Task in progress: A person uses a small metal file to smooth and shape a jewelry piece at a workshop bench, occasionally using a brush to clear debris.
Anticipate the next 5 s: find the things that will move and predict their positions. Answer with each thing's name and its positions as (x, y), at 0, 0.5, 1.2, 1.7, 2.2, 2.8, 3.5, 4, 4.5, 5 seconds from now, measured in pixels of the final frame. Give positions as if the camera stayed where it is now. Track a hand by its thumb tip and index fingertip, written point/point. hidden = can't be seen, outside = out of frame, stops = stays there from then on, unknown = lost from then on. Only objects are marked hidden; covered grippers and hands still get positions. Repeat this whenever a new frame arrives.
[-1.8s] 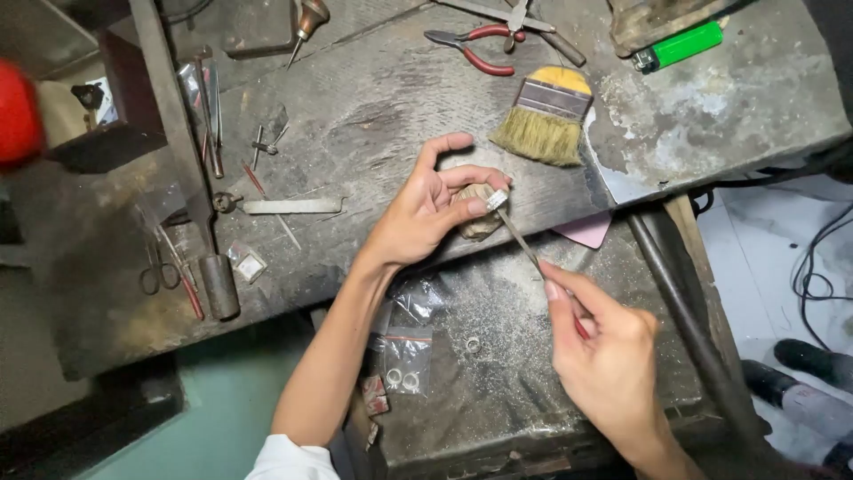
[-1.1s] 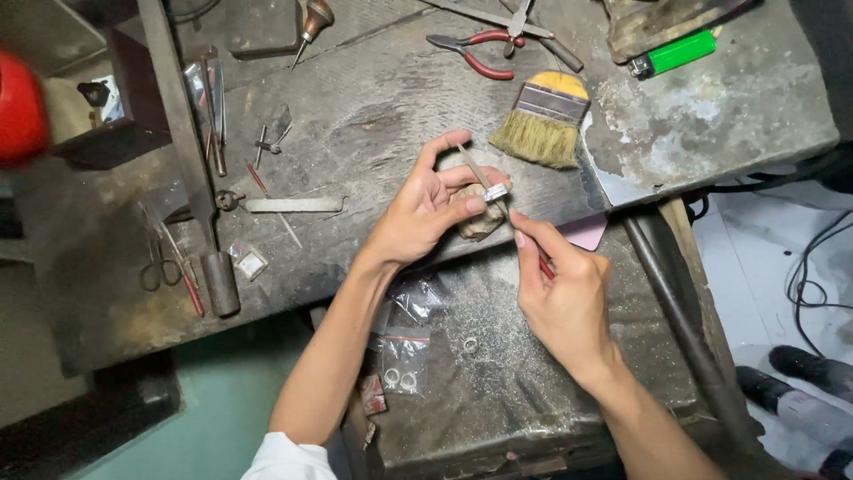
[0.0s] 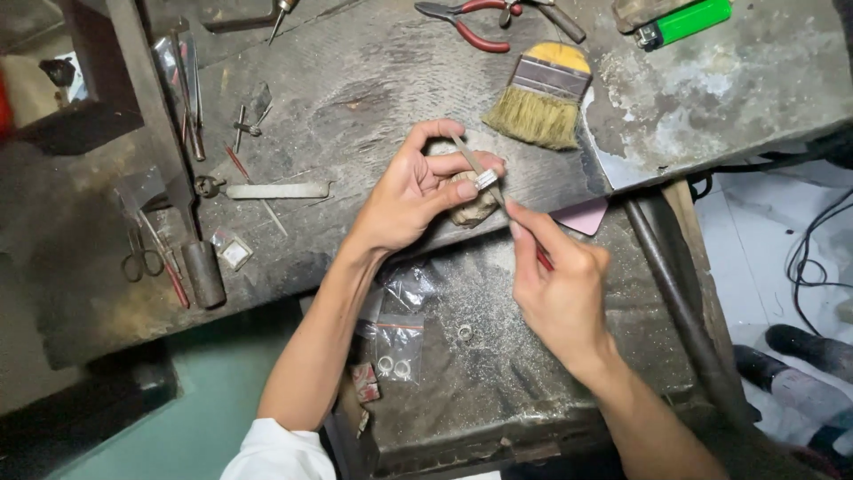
small metal file with red handle: (503, 203) (490, 187) (517, 236) (496, 202) (490, 184) (521, 248) (491, 191) (493, 193) (503, 190) (512, 207)
left hand: (473, 188)/(465, 139) (471, 190)/(458, 141) (470, 188)/(457, 151) (473, 191)/(457, 144) (474, 191)/(458, 144) (468, 188)/(452, 152) (474, 203)/(456, 131) (480, 182)/(422, 116) (492, 186)/(496, 172) (490, 182)/(492, 175)
right hand: (516, 231)/(508, 206) (510, 215)/(491, 197) (532, 271)/(524, 244) (517, 244)/(497, 223) (507, 223)/(491, 204) (534, 284)/(527, 252) (510, 218)/(490, 208) (511, 216)/(493, 204) (516, 218)/(501, 206) (533, 238)/(517, 230)

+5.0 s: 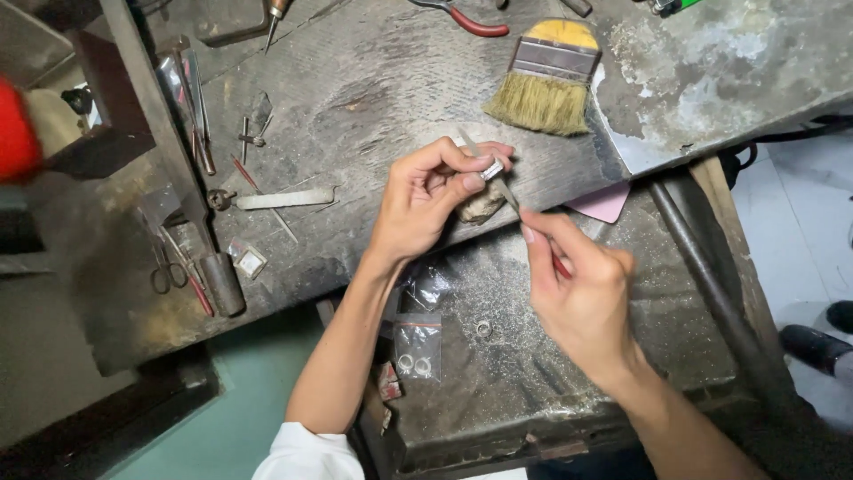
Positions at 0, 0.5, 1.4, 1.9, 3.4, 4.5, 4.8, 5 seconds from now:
small metal file with red handle: (513, 203) (497, 186) (488, 177) (492, 187) (525, 236) (500, 210) (493, 192) (517, 243)
left hand: (486, 179)/(489, 171) (487, 181)/(487, 174) (482, 184)/(480, 178) (474, 182)/(464, 185) (474, 180)/(466, 185) (476, 187)/(476, 180) (474, 188)/(472, 177) (471, 186)/(471, 185)
right hand: (537, 235)/(519, 227) (514, 213)/(495, 202) (508, 204)/(489, 193) (505, 222)/(497, 194) (542, 271)/(534, 257) (519, 244)/(499, 229) (516, 231)/(498, 221) (536, 276)/(515, 268)

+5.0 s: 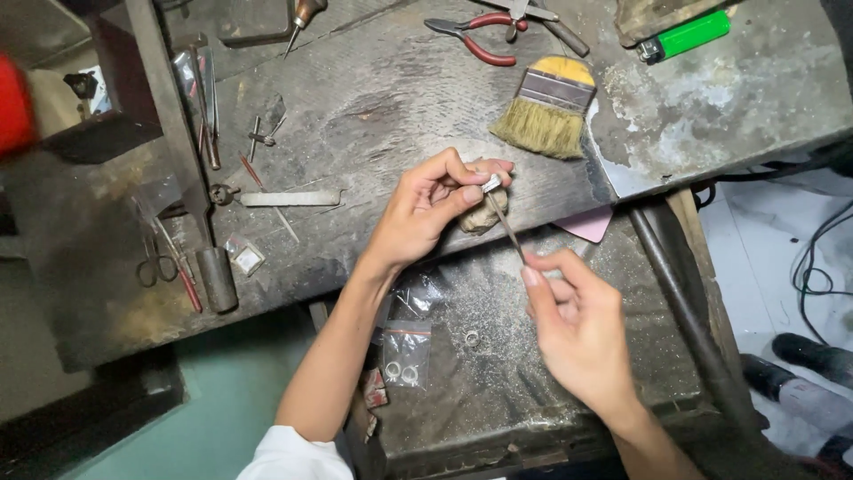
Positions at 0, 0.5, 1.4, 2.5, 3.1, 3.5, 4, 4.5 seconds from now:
small metal file with red handle: (518, 249) (524, 253) (505, 214) (516, 216) (508, 216) (505, 214) (529, 247) (536, 253)
left hand: (483, 193)/(482, 192) (484, 192)/(480, 190) (489, 193)/(494, 172) (485, 193)/(442, 178) (487, 195)/(451, 169) stops
right hand: (535, 281)/(516, 272) (543, 287)/(526, 283) (526, 244)/(508, 224) (530, 240)/(524, 221) (530, 246)/(513, 228) (528, 244)/(511, 226) (546, 269)/(531, 249) (556, 285)/(542, 264)

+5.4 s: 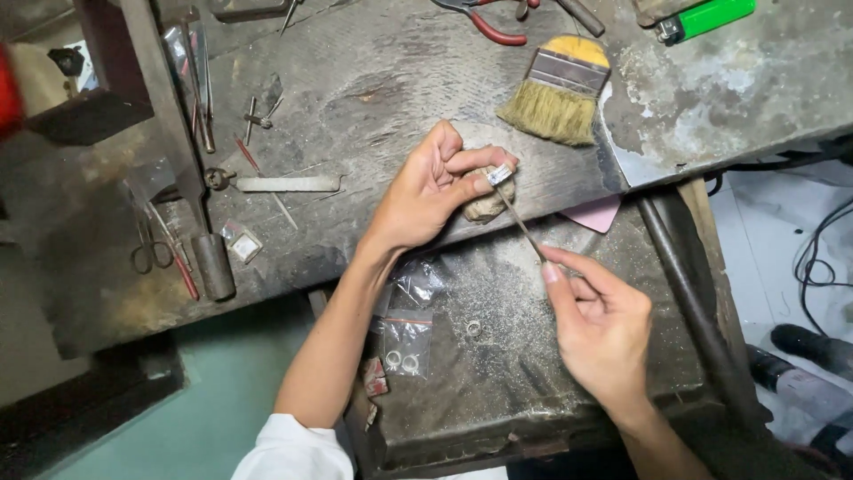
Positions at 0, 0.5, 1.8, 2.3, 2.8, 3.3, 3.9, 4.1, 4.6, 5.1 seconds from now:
small metal file with red handle: (532, 243) (527, 215) (546, 231) (545, 231) (543, 236) (532, 211) (527, 206) (534, 212) (510, 182) (524, 205)
left hand: (488, 182)/(455, 159) (493, 180)/(459, 157) (505, 202)/(479, 186) (500, 184)/(492, 184) (498, 183)/(471, 130) (502, 192)/(464, 134) (502, 188)/(464, 144) (495, 182)/(457, 153) (500, 189)/(461, 145) (503, 188)/(465, 148)
right hand: (554, 277)/(538, 254) (547, 245)/(531, 225) (563, 261)/(559, 239) (563, 265)/(557, 242) (559, 276)/(557, 247) (552, 246)/(532, 229) (546, 240)/(523, 222) (549, 245)/(545, 217) (528, 209)/(508, 198) (537, 237)/(521, 221)

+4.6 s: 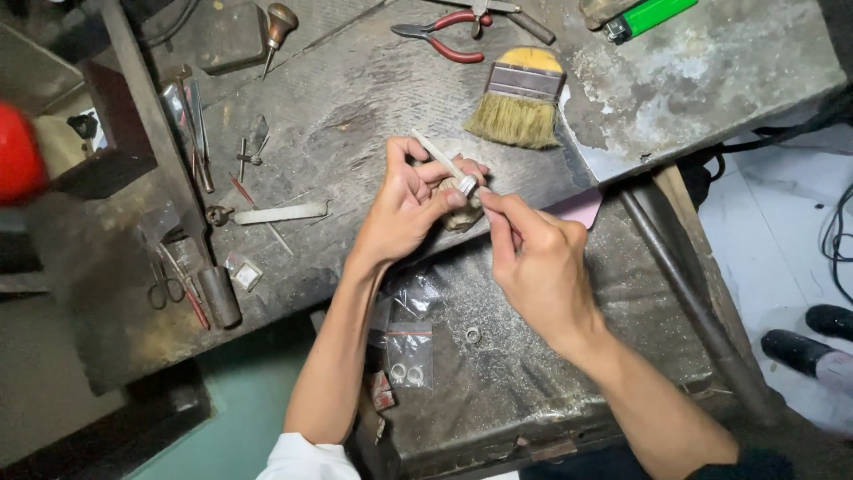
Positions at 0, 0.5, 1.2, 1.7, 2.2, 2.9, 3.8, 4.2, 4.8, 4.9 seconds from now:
small metal file with red handle: (473, 188) (490, 209) (475, 193) (480, 204) (514, 238) (475, 196) (474, 196) (479, 205) (497, 227) (514, 244)
left hand: (468, 196)/(429, 158) (470, 194)/(432, 161) (465, 199)/(431, 168) (466, 198)/(429, 170) (459, 188)/(418, 176) (465, 196)/(431, 166) (458, 193)/(432, 154) (454, 191)/(420, 171) stops
right hand: (494, 212)/(473, 203) (507, 238)/(489, 224) (494, 219)/(477, 207) (503, 231)/(484, 215) (534, 266)/(526, 238) (497, 225)/(478, 209) (503, 227)/(476, 212) (503, 231)/(490, 206) (519, 256)/(511, 232) (530, 268)/(522, 247)

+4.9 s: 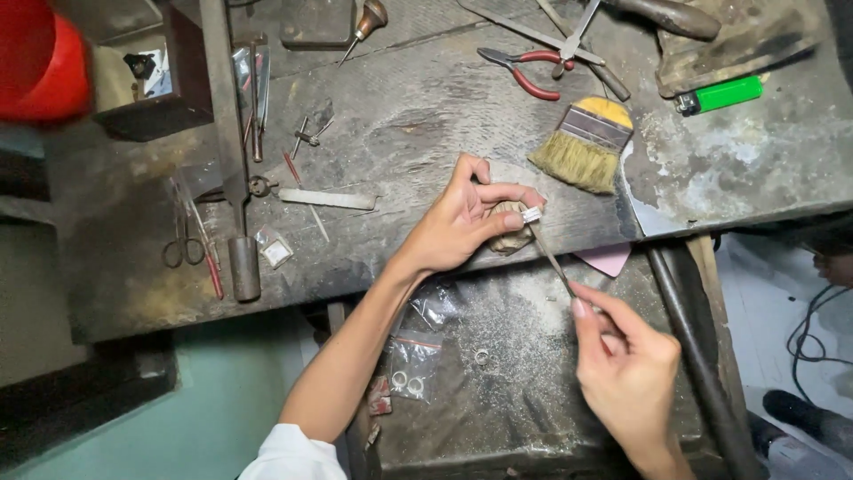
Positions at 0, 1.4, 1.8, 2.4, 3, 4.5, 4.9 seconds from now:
small metal file with red handle: (562, 277) (533, 221) (533, 218) (557, 276) (542, 243) (552, 276) (548, 276)
right hand: (575, 303)/(569, 282) (548, 251)/(533, 237) (551, 245)/(535, 231) (572, 311)/(564, 283) (559, 270)/(544, 252) (575, 314)/(556, 288) (561, 314)/(548, 288)

